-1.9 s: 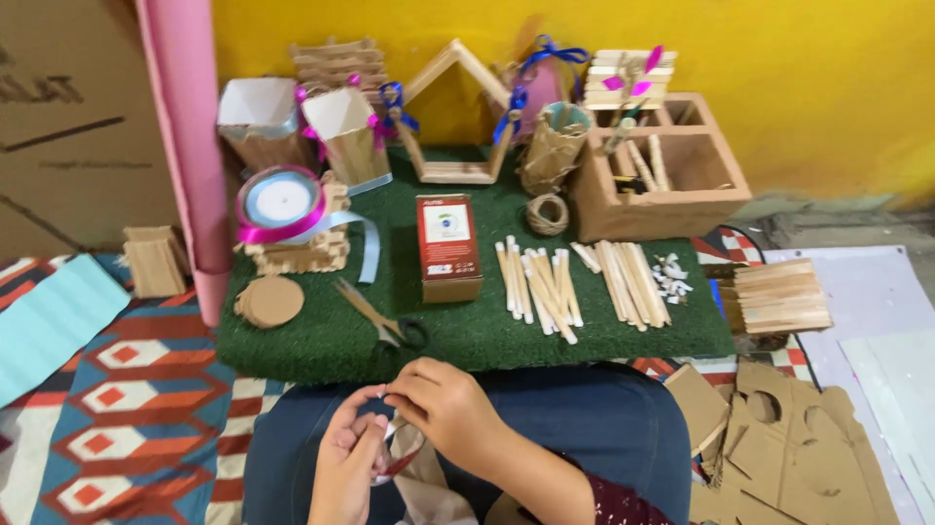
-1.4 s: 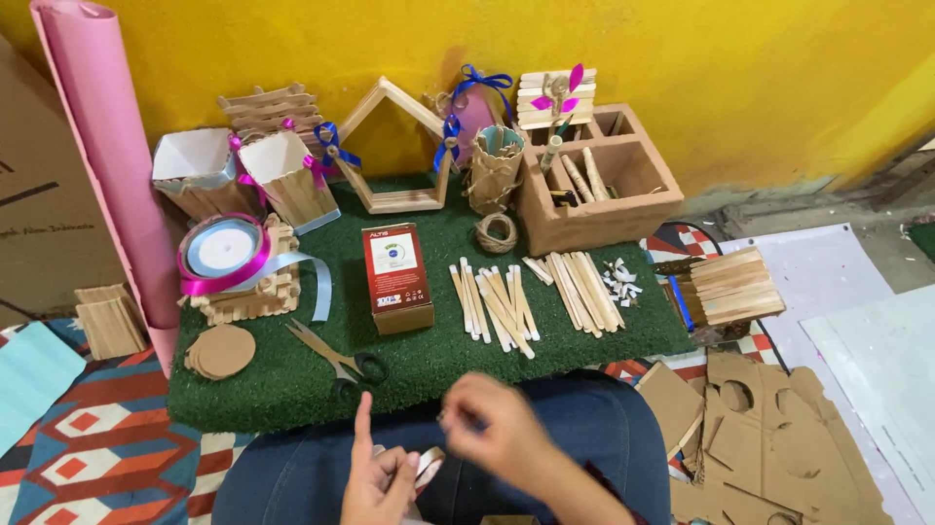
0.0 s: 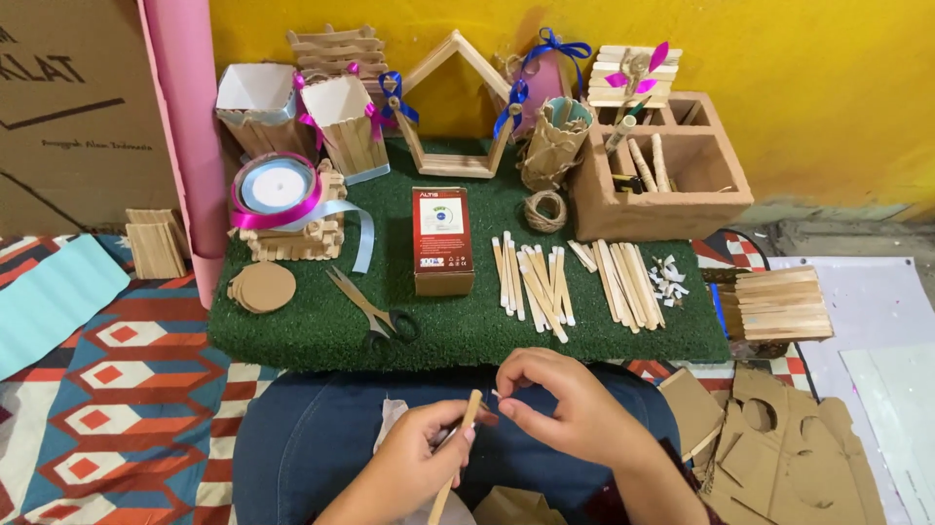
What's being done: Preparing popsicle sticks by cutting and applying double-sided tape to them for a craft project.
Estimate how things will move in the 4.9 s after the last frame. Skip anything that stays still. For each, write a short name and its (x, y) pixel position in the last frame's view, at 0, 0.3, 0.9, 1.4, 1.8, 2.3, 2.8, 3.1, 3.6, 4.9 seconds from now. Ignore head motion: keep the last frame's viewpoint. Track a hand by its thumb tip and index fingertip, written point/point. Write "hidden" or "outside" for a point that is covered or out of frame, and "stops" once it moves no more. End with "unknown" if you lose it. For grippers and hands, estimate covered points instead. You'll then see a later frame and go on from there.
white double-sided tape roll: (446, 437) (444, 447) (452, 457) (450, 460) (451, 460) (445, 443) (429, 390) (439, 392) (414, 376) (382, 434)
black-handled scissors: (375, 315) (375, 315) (375, 315) (375, 315) (375, 315) (375, 315) (375, 315) (375, 315) (375, 315) (445, 382)
wooden popsicle stick: (456, 455) (469, 429) (477, 441) (476, 444) (474, 443) (468, 428) (484, 349) (482, 304) stops
left hand: (469, 435)/(489, 427) (470, 442)/(491, 438) (473, 453)/(489, 450) (472, 458)/(483, 459) (470, 462)/(472, 466) (464, 445)/(489, 437) (445, 412)/(433, 356) (444, 422)/(441, 356) (442, 433)/(430, 358) (377, 419)/(389, 398)
right hand: (506, 409)/(508, 400) (497, 424)/(498, 421) (498, 434)/(500, 429) (499, 439)/(497, 434) (493, 439)/(495, 429) (509, 380)/(521, 356) (490, 394)/(500, 354) (483, 338)/(488, 321) (440, 400)/(447, 383) (472, 428)/(441, 368)

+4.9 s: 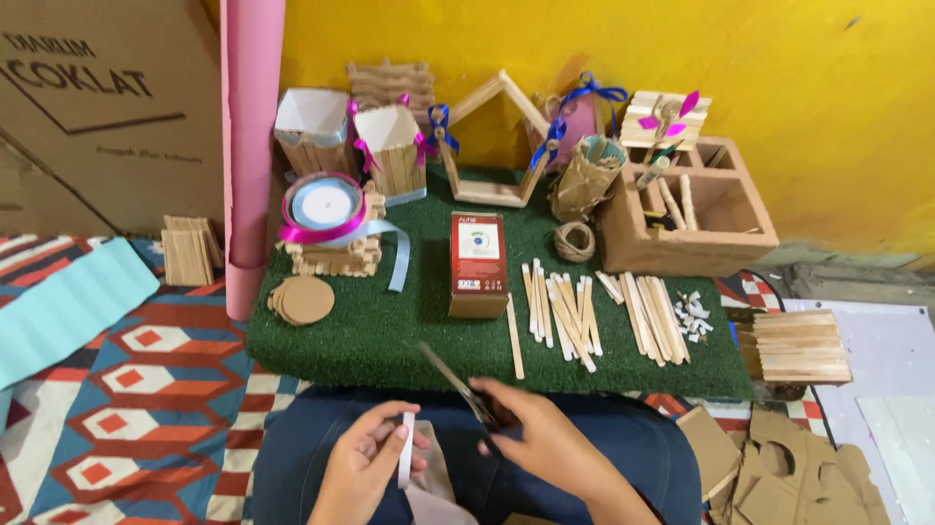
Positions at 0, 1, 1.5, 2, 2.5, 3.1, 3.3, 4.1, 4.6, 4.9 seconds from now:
white double-sided tape roll: (406, 448) (442, 467) (436, 473) (401, 439) (410, 444) (465, 449) (462, 430) (481, 432) (468, 403) (468, 403)
black-handled scissors: (475, 398) (510, 463) (500, 463) (430, 354) (415, 332) stops
wooden popsicle stick: (514, 337) (514, 337) (514, 337) (514, 337) (514, 337) (514, 337) (514, 337) (490, 393) (446, 422) (448, 425)
left hand: (402, 433)/(413, 412) (443, 460)/(456, 436) (443, 470)/(458, 449) (385, 435)/(394, 411) (396, 421)/(403, 385) (455, 433)/(449, 383) (458, 431)/(423, 366) (500, 454)/(498, 402) (480, 426)/(490, 408) (487, 429)/(492, 408)
right hand: (500, 445)/(470, 384) (515, 519)/(528, 468) (521, 502)/(525, 467) (447, 376)/(463, 358) (424, 381)/(415, 371) (465, 384)/(466, 376) (502, 393)/(501, 387) (549, 441)/(546, 410) (510, 440)/(512, 436) (507, 434)/(507, 432)

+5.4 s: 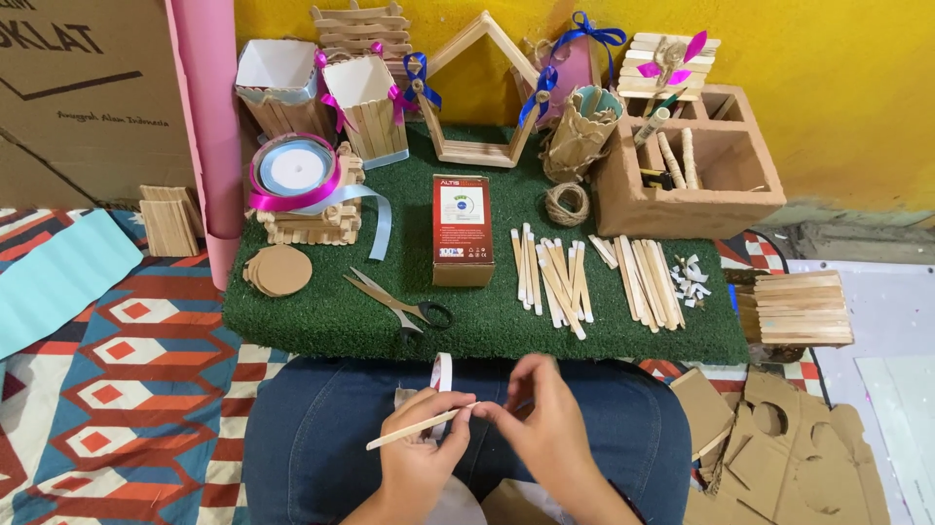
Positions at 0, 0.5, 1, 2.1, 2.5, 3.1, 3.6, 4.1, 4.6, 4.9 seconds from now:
white double-sided tape roll: (441, 382) (447, 396) (448, 389) (423, 382) (412, 382) (418, 383) (407, 412) (400, 407) (418, 417) (423, 413)
black-handled scissors: (400, 308) (400, 308) (400, 308) (400, 308) (400, 308) (400, 308) (399, 306) (460, 388) (465, 409) (466, 410)
wooden popsicle stick: (418, 427) (465, 369) (517, 278) stops
left hand: (466, 419)/(470, 402) (465, 417)/(456, 360) (451, 419)/(444, 358) (450, 434)/(449, 375) (444, 430)/(448, 382) (433, 422)/(432, 383) (403, 400)/(411, 383) (395, 391)/(403, 371) (418, 424)/(427, 389) (423, 429)/(436, 399)
right hand: (476, 409)/(514, 380) (511, 399)/(508, 384) (504, 333)/(520, 310) (458, 413)/(456, 392) (453, 407)/(455, 399) (446, 415)/(442, 404) (424, 341)/(421, 306) (479, 446)/(470, 387) (496, 444)/(476, 412) (501, 441)/(482, 414)

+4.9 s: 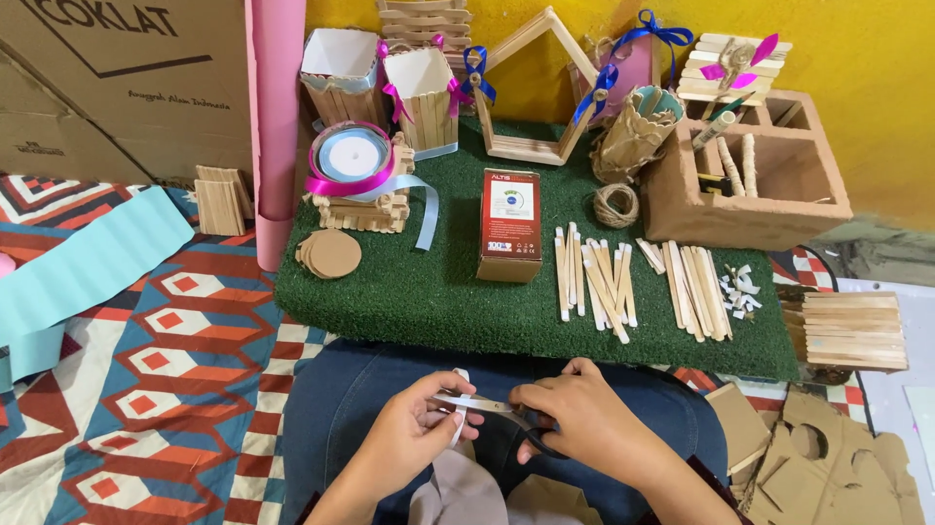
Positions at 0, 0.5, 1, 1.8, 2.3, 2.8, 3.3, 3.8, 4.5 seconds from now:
white double-sided tape roll: (457, 407) (456, 411) (437, 392) (434, 404) (485, 438) (530, 463) (533, 466) (529, 466) (494, 410)
black-handled scissors: (500, 408) (499, 414) (497, 388) (462, 297) stops
left hand: (456, 423)/(470, 395) (454, 430)/(466, 378) (433, 423)/(441, 397) (422, 414)/(427, 354) (480, 445)/(490, 374) (512, 470)/(529, 384) (515, 470)/(535, 389) (512, 464)/(542, 405) (489, 442)/(509, 408)
right hand: (534, 442)/(516, 413) (541, 447)/(517, 409) (513, 442)/(514, 372) (459, 345)/(451, 329) (501, 384)/(500, 379) (557, 407)/(552, 390) (561, 397)/(563, 388) (566, 409)/(563, 400) (688, 300)/(700, 291)

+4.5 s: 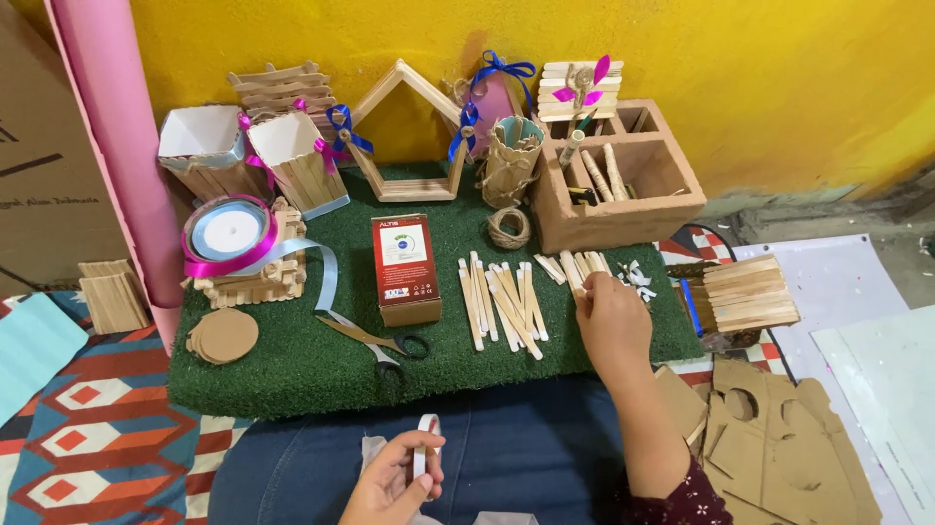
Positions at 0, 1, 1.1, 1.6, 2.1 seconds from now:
white double-sided tape roll: (427, 451) (424, 458) (424, 454) (415, 430) (411, 427)
wooden popsicle stick: (574, 276) (444, 476) (446, 477) (444, 463) (438, 454)
left hand: (428, 485)/(441, 445) (443, 481)/(451, 461) (444, 480)/(446, 467) (441, 472)/(442, 455) (438, 471)/(444, 445)
right hand: (585, 299)/(592, 289) (456, 445)/(455, 441) (455, 439)/(455, 441) (442, 439)/(437, 446) (439, 439)/(436, 446)

